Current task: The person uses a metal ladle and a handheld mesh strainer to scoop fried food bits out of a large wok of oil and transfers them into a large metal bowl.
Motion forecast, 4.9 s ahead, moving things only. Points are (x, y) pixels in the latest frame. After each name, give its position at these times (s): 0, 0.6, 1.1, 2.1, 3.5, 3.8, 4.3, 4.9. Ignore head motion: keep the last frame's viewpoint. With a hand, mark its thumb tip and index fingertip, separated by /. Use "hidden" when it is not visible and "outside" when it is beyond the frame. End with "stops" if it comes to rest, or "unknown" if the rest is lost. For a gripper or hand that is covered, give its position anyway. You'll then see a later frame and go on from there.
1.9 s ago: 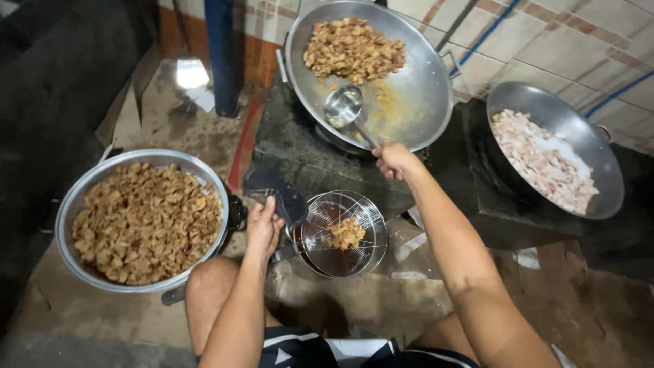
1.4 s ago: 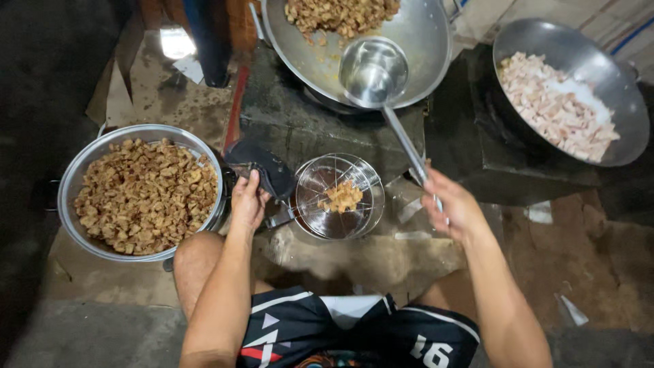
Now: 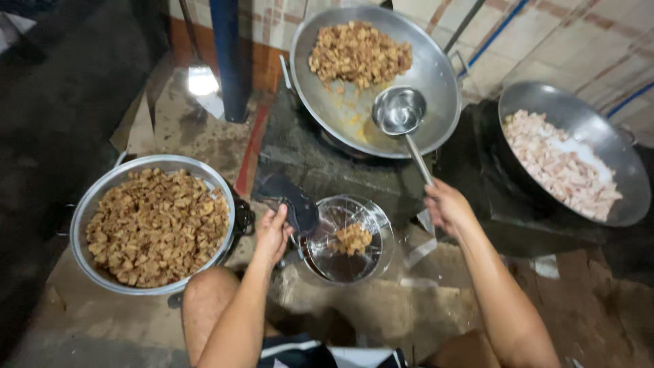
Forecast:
metal ladle: (401, 117) (362, 112) (396, 135) (421, 193) (395, 133) (375, 205) (401, 213) (412, 115)
dark cloth pot holder: (287, 201) (290, 192) (285, 200) (293, 202) (281, 199) (286, 207) (282, 203) (276, 194)
left hand: (283, 206)/(288, 205) (282, 199)/(284, 203) (278, 206)/(281, 205) (286, 208)/(290, 207) (274, 203)/(276, 204) (281, 210)/(284, 211) (276, 207)/(279, 207) (270, 201)/(271, 202)
right hand: (430, 190)/(424, 182) (385, 155)/(385, 157) (446, 240)/(440, 220) (455, 293)/(438, 288) (436, 240)/(434, 219) (422, 302)/(425, 273) (441, 309)/(438, 301) (411, 161)/(414, 161)

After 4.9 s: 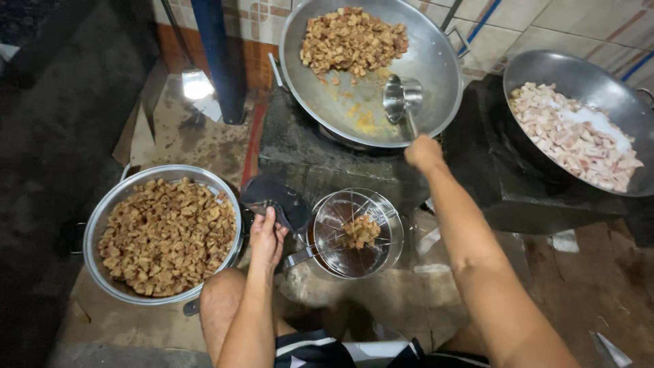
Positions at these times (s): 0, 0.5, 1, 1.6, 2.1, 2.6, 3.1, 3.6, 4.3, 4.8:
metal ladle: (404, 102) (344, 102) (379, 160) (389, 203) (393, 105) (398, 110) (352, 96) (373, 186) (407, 178) (395, 96)
left hand: (271, 209)/(273, 210) (266, 208)/(268, 209) (270, 212)/(272, 212) (273, 211)/(276, 206) (273, 206)/(276, 203) (267, 204)/(270, 205) (257, 204)/(259, 207) (272, 212)/(275, 210) (275, 206)/(278, 204) (272, 206)/(276, 203)
right hand: (408, 149)/(412, 149) (383, 149)/(381, 150) (437, 262)/(436, 237) (430, 290)/(435, 268) (437, 191)/(430, 187) (399, 155)/(406, 153) (400, 160)/(395, 156) (428, 281)/(430, 252) (470, 275)/(467, 280) (405, 146)/(404, 148)

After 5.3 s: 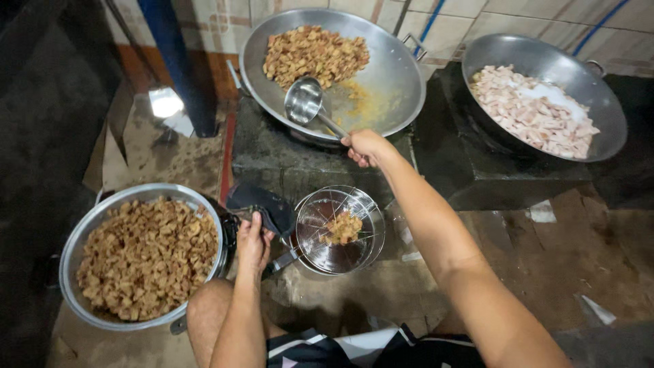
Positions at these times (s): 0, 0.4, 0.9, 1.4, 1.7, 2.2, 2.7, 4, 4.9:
metal ladle: (307, 103) (356, 104) (356, 206) (428, 159) (511, 94) (498, 93) hidden hidden (496, 92)
wire mesh strainer: (335, 231) (335, 231) (335, 231) (335, 231) (335, 231) (335, 231) (335, 231) (306, 215) (204, 171)
dark cloth pot holder: (260, 206) (266, 211) (284, 214) (298, 197) (312, 202) (319, 198) (296, 210) (250, 282) (221, 314)
left hand: (257, 215)/(259, 214) (260, 216)/(264, 216) (278, 220)/(280, 221) (289, 203)/(292, 205) (306, 203)/(309, 209) (313, 201)/(316, 200) (296, 212)/(299, 210) (246, 300)/(240, 286) (208, 303)/(215, 293)
right hand: (345, 140)/(347, 145) (403, 174)/(399, 169) (432, 290)/(432, 261) (477, 254)/(474, 262) (513, 164)/(513, 160) (509, 175)/(532, 148) (314, 251)/(297, 271) (245, 275)/(243, 277) (198, 260)/(197, 255)

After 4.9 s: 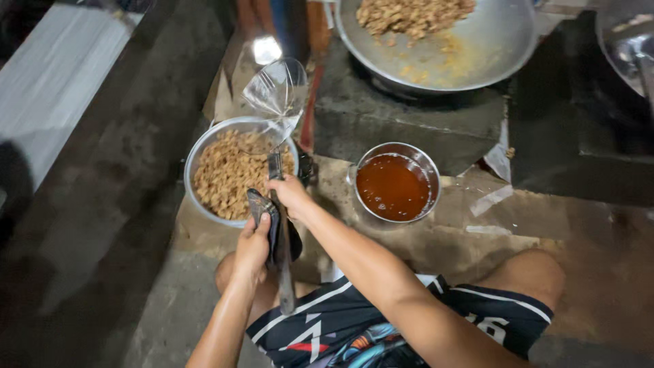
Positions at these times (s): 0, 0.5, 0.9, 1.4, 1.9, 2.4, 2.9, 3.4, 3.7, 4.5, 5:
wire mesh strainer: (277, 106) outside outside outside outside outside outside (513, 19) (467, 31) (452, 46) (376, 69)
dark cloth pot holder: (276, 227) (389, 108) (485, 79) (438, 103) (438, 87) (423, 95) (444, 82) (523, 134) (446, 120) (451, 150) (430, 214)
left hand: (267, 215)/(273, 210) (414, 118)/(404, 109) (482, 76)/(477, 72) (434, 93)/(431, 96) (428, 77)/(424, 80) (416, 85)/(412, 87) (435, 71)/(426, 79) (496, 116)/(498, 132) (446, 115)/(447, 120) (453, 147)/(447, 151) (427, 193)/(417, 202)
right hand: (265, 183)/(265, 180) (412, 66)/(404, 72) (539, 29)/(555, 26) outside outside/(525, 0) (522, 19)/(524, 20) (524, 45)/(537, 44) (515, 93)/(531, 95) (443, 100)/(444, 108) (450, 122)/(443, 130) (419, 161)/(417, 167)

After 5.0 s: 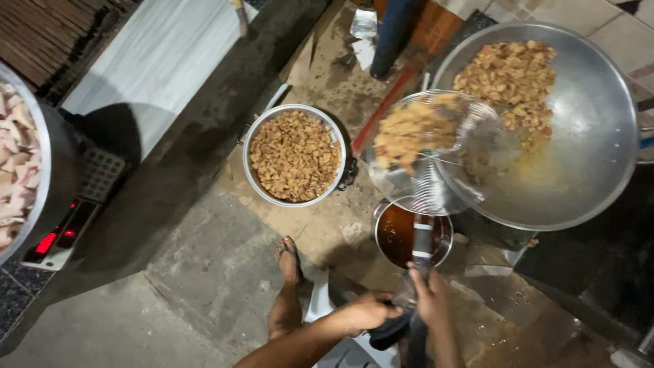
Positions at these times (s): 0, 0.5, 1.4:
wire mesh strainer: (431, 155) (301, 151) (593, 67)
dark cloth pot holder: (392, 323) (332, 284) (503, 253)
left hand: (400, 309)/(392, 298) (322, 263)/(326, 262) (502, 253)/(501, 251)
right hand: (414, 271)/(413, 265) (327, 234)/(332, 224) (589, 164)/(597, 162)

